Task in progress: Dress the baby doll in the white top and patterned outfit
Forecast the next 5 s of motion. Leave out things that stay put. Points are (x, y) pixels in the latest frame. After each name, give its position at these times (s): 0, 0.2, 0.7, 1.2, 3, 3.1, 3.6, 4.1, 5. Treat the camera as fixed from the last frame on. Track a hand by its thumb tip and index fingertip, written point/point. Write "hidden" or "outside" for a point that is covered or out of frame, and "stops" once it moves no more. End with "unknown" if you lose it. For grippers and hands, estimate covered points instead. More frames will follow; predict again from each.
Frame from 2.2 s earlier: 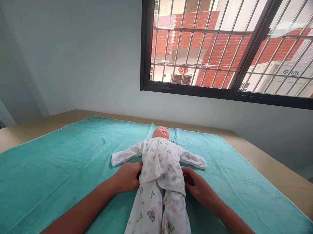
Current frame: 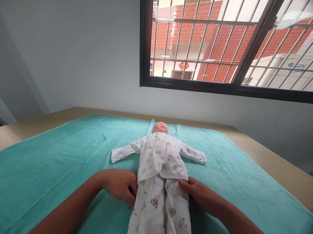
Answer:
white patterned baby pants: (161, 205) (161, 205) (161, 205) (161, 205) (161, 205) (161, 205) (161, 205) (161, 205) (154, 213)
left hand: (132, 204)/(132, 208) (137, 184)/(134, 184) (158, 177)/(158, 177) (161, 187)/(161, 190) (112, 146)/(110, 138) (120, 143)/(120, 136) (125, 146)/(126, 143) (140, 160)/(140, 157) unknown
right hand: (178, 182)/(174, 189) (183, 183)/(189, 187) (186, 184)/(187, 188) (190, 190)/(194, 195) (210, 153)/(209, 153) (208, 153)/(208, 149) (199, 156)/(197, 151) (191, 159)/(187, 155) outside

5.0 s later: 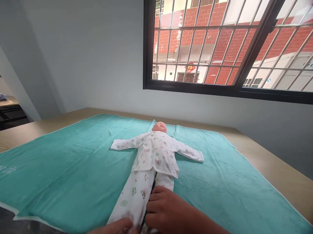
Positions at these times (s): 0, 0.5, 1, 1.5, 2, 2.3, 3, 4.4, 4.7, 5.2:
white patterned baby pants: (146, 196) (147, 196) (149, 184) stops
right hand: outside/(156, 225) outside/(163, 228) (172, 171)/(182, 175) (180, 182)/(180, 186) (186, 182)/(188, 182) (183, 166)/(189, 171) (156, 155)/(157, 156) (156, 146)/(157, 157) (156, 148)/(157, 157) (156, 152)/(158, 154)

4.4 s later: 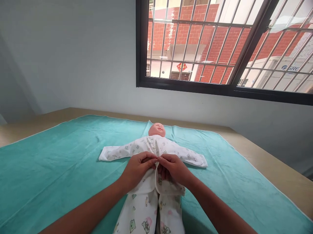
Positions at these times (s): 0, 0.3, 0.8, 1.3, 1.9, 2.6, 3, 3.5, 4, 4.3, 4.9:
left hand: (157, 159)/(159, 160) (157, 160)/(158, 161) (156, 160)/(156, 161) (156, 163)/(157, 161) (154, 163)/(155, 161) (154, 162)/(154, 161) (149, 161)/(152, 162) (151, 152)/(155, 151) (154, 147)/(152, 148) (156, 144)/(154, 146) (157, 143)/(154, 145)
right hand: (158, 157)/(159, 169) (158, 159)/(159, 170) (157, 164)/(160, 166) (155, 165)/(159, 164) (156, 164)/(159, 169) (157, 163)/(158, 169) (157, 165)/(159, 168) (161, 152)/(162, 156) (154, 146)/(160, 151) (159, 146)/(160, 151) (157, 148)/(156, 149)

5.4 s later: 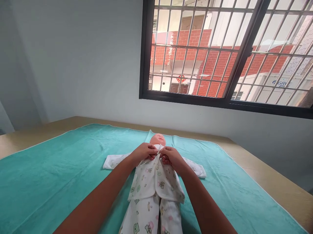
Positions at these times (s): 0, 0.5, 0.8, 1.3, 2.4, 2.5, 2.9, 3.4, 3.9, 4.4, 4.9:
left hand: (161, 151)/(158, 154) (161, 151)/(158, 154) (160, 155)/(158, 152) (158, 156)/(158, 151) (155, 147)/(155, 148) (155, 147)/(155, 148) (155, 146)/(154, 147) (157, 146)/(155, 146) (158, 144)/(156, 146) (158, 145)/(156, 146) (157, 148)/(156, 146)
right hand: (160, 152)/(162, 154) (161, 155)/(160, 155) (160, 157)/(158, 155) (161, 155)/(161, 156) (154, 148)/(156, 151) (155, 149)/(156, 151) (158, 148)/(160, 151) (158, 146)/(158, 147) (158, 143)/(158, 147) (158, 145)/(158, 147) (158, 148)/(156, 146)

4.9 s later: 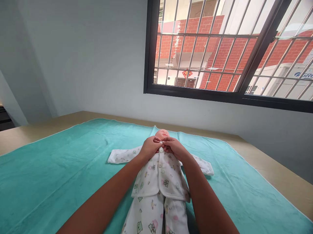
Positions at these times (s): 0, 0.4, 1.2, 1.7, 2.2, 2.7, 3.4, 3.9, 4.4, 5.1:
left hand: (162, 144)/(161, 142) (161, 146)/(160, 142) (161, 145)/(162, 141) (160, 144)/(163, 145) (160, 143)/(161, 144) (156, 143)/(161, 142) (151, 141)/(151, 144) (140, 148)/(139, 152) (118, 148)/(116, 150) (112, 145)/(112, 145)
right hand: (163, 144)/(162, 142) (163, 143)/(162, 143) (163, 143)/(163, 144) (164, 143)/(163, 142) (162, 144)/(161, 142) (168, 140)/(167, 139) (170, 142)/(169, 145) (182, 154)/(181, 157) (205, 161)/(204, 165) (214, 164)/(212, 164)

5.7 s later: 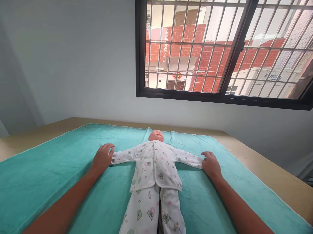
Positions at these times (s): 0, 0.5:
left hand: (114, 149)/(116, 147) (126, 153)/(130, 151)
right hand: (205, 159)/(201, 155) (181, 161)/(180, 152)

